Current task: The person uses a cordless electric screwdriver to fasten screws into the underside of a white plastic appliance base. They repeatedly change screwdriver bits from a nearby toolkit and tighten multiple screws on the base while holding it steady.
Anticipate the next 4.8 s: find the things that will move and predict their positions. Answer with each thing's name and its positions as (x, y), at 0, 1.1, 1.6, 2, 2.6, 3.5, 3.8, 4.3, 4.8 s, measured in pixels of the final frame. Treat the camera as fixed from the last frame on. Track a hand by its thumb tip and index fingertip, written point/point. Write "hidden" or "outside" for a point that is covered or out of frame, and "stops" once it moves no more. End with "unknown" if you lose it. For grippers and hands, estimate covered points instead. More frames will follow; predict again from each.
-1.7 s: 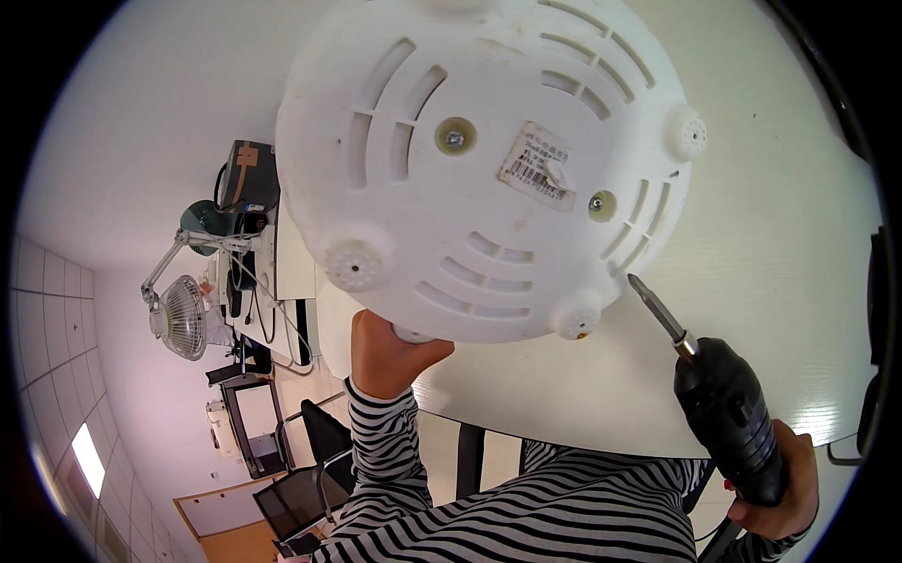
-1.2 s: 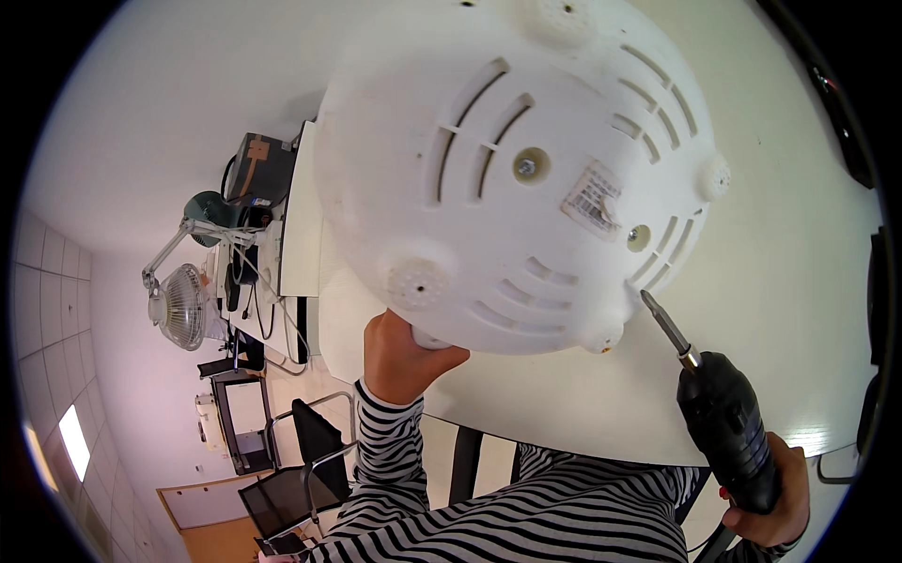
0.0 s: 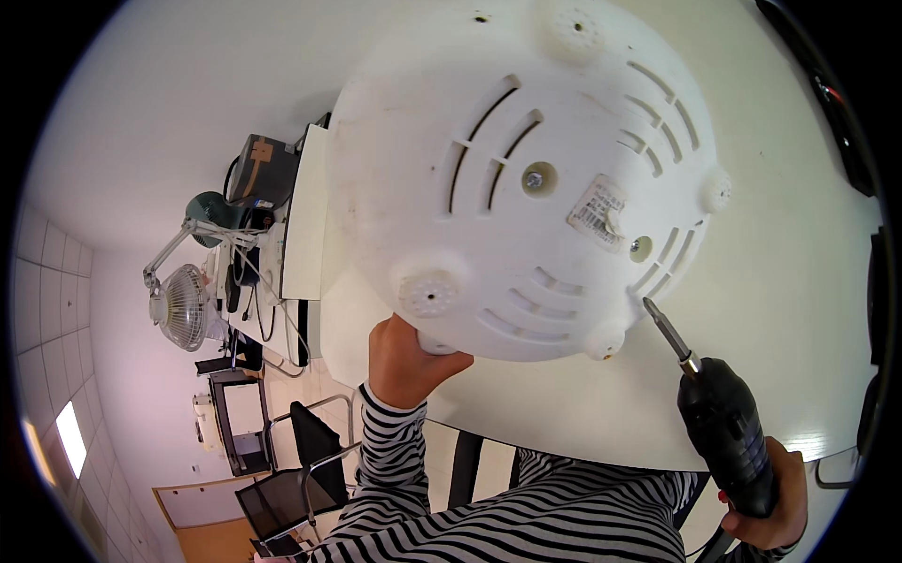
black cordless electric screwdriver: (723, 425) (730, 411) (735, 409) (743, 414) (743, 412) (777, 431) (775, 429) (777, 439) (773, 437)
right hand: (715, 528)/(757, 449) (723, 519)/(770, 422) (728, 514)/(776, 424) (739, 523)/(788, 437) (744, 528)/(777, 445) (771, 562)/(831, 465) (759, 557)/(829, 473) (770, 560)/(829, 477) (773, 552)/(826, 475)

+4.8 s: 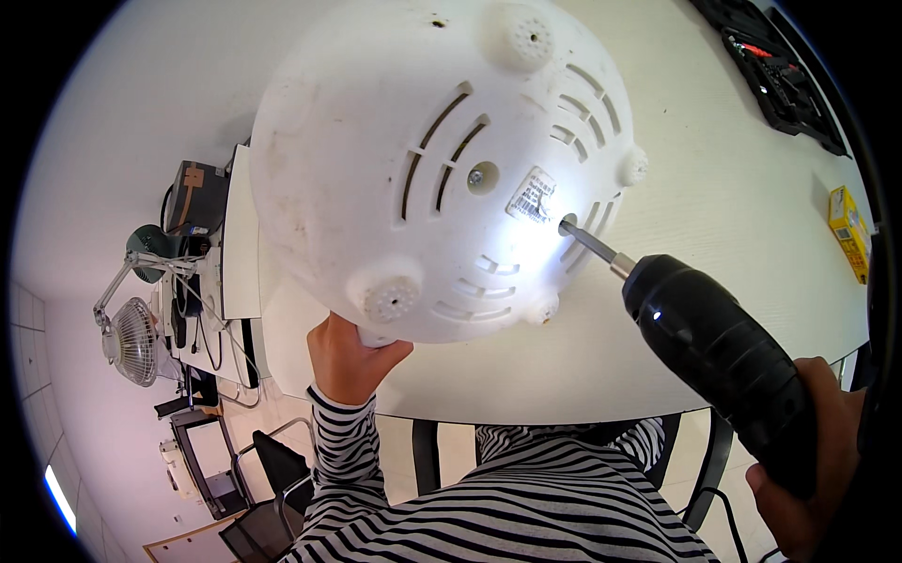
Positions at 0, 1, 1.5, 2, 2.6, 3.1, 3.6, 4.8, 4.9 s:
white plastic electric pot: (444, 166) (456, 158) (469, 147) (470, 146) (468, 149) (466, 150) (461, 148) stops
black cordless electric screwdriver: (716, 355) (720, 323) (707, 335) (741, 300) (740, 313) (739, 311) (736, 309) (735, 314) (733, 316)
left hand: (405, 334)/(374, 289) (415, 325)/(377, 285) (437, 323)/(402, 279) (422, 314)/(385, 279) (416, 314)/(378, 269) (412, 314)/(376, 257) (408, 314)/(372, 254) stops
right hand: (760, 466)/(793, 379) (769, 455)/(797, 386) (754, 444)/(784, 376) (780, 435)/(812, 352) (774, 451)/(805, 364) (777, 450)/(802, 365) (780, 451)/(799, 371) (774, 459)/(791, 391) (774, 459)/(792, 389)

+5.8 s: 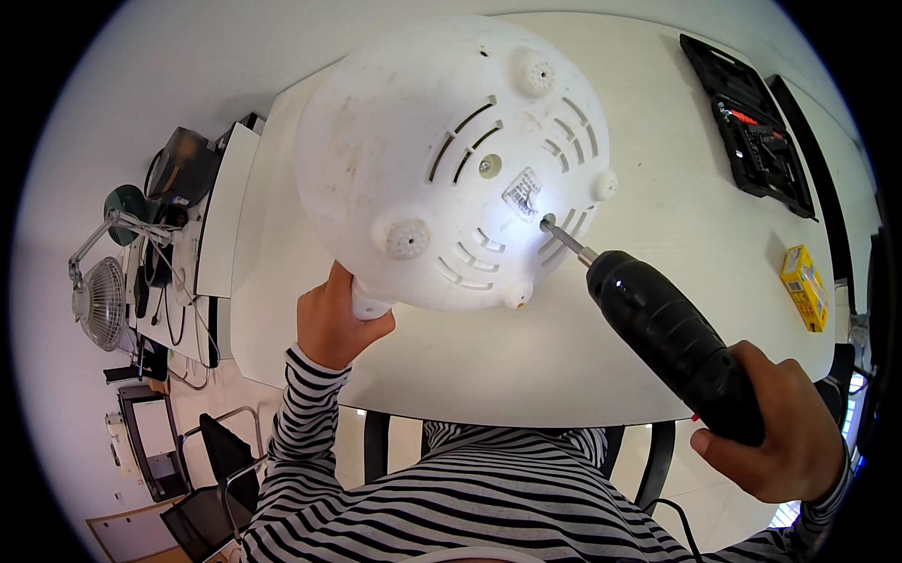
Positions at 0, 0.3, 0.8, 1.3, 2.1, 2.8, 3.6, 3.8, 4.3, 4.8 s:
right hand: (702, 452)/(725, 392) (705, 452)/(724, 388) (706, 451)/(725, 382) (706, 453)/(726, 389) (703, 450)/(722, 378) stops

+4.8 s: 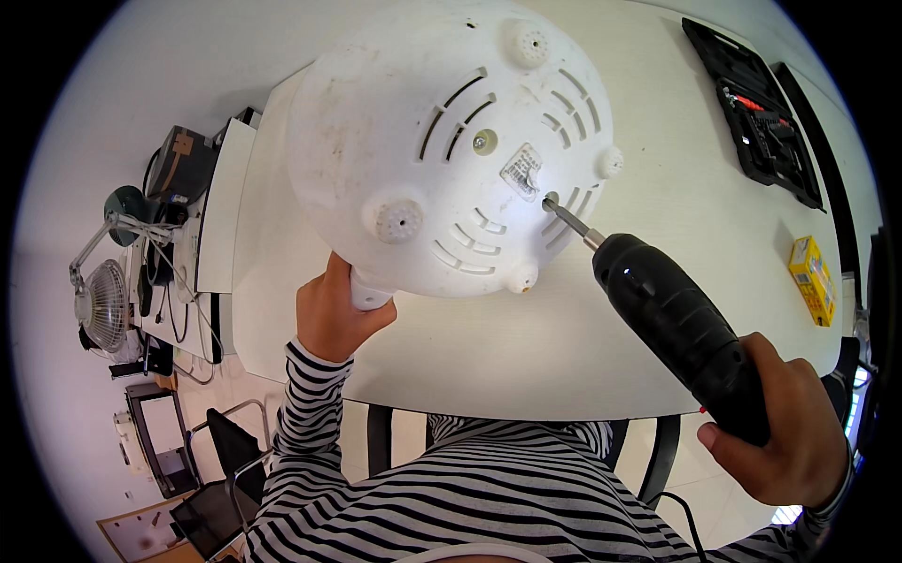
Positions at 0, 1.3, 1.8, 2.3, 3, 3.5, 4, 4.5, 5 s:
black cordless electric screwdriver: (676, 325) (677, 319) (677, 316) (666, 310) (668, 319) (706, 341) (703, 307) (692, 300) (689, 297)
right hand: (710, 452)/(732, 371) (712, 441)/(733, 370) (705, 432)/(731, 373) (692, 425)/(721, 371) (686, 433)/(713, 384) (681, 443)/(683, 380) (676, 361)/(674, 336) (670, 352)/(669, 328) (666, 358)/(660, 325)

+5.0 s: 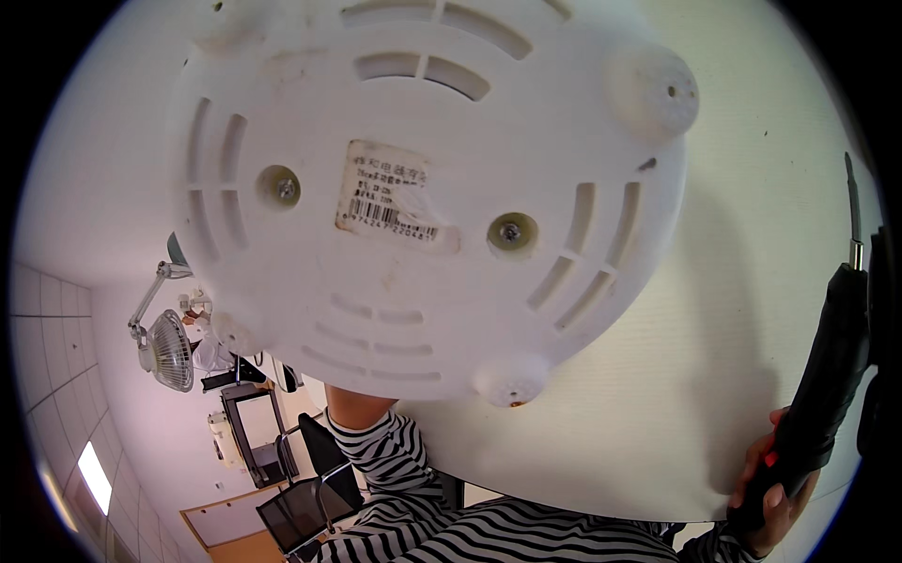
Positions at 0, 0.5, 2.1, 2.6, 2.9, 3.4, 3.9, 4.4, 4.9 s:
white plastic electric pot: hidden hidden hidden hidden hidden hidden (625, 235) (649, 242) (663, 276)
black cordless electric screwdriver: (825, 387) (818, 384) (808, 413) (814, 411) (812, 413) (823, 383) (850, 364) (848, 363) (859, 343)
right hand: (775, 486)/(782, 413) (767, 487)/(778, 406) (741, 505)/(760, 444) (744, 506)/(776, 420) (747, 499)/(768, 432) (779, 478)/(792, 421) (812, 444)/(809, 383) (810, 437)/(809, 381) (825, 410)/(823, 363)

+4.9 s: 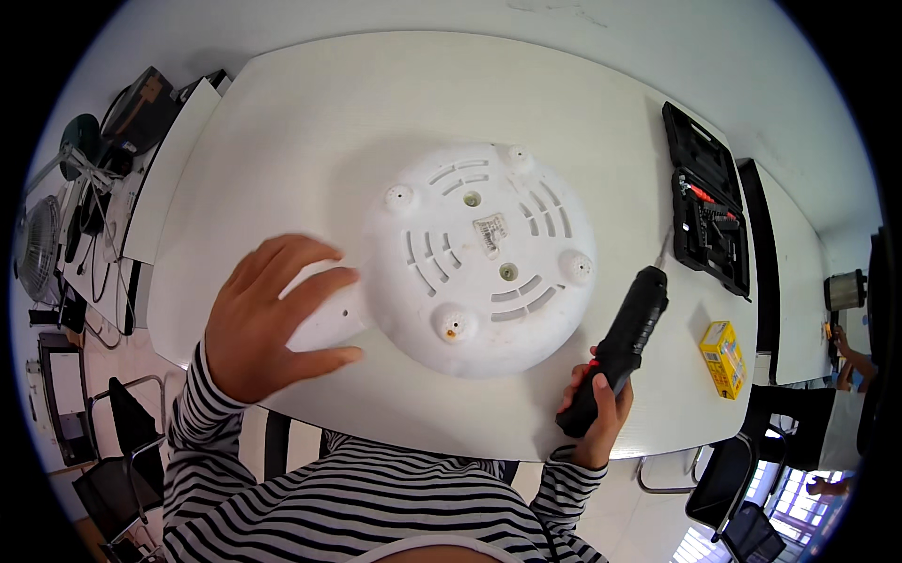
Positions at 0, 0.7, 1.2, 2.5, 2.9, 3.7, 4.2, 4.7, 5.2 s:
white plastic electric pot: (478, 259) (478, 259) (478, 259) (460, 207) (464, 213) (458, 218) (465, 226) (467, 229) (472, 223)
black cordless electric screwdriver: (627, 338) (615, 339) (600, 324) (562, 437) (553, 437) (583, 438) (600, 481) stops
left hand: (346, 354)/(340, 276) (494, 299)/(483, 257) (321, 339)/(306, 274) (353, 292)/(322, 257) (350, 295)/(319, 260) (349, 289)/(318, 264) (354, 295)/(319, 274) stops
right hand: (598, 374)/(596, 352) (590, 375)/(584, 351) (571, 362)/(571, 350) (546, 509)/(554, 464) (544, 508)/(555, 477) (575, 524)/(587, 490) outside/(595, 545) outside/(590, 556) outside/(587, 550)

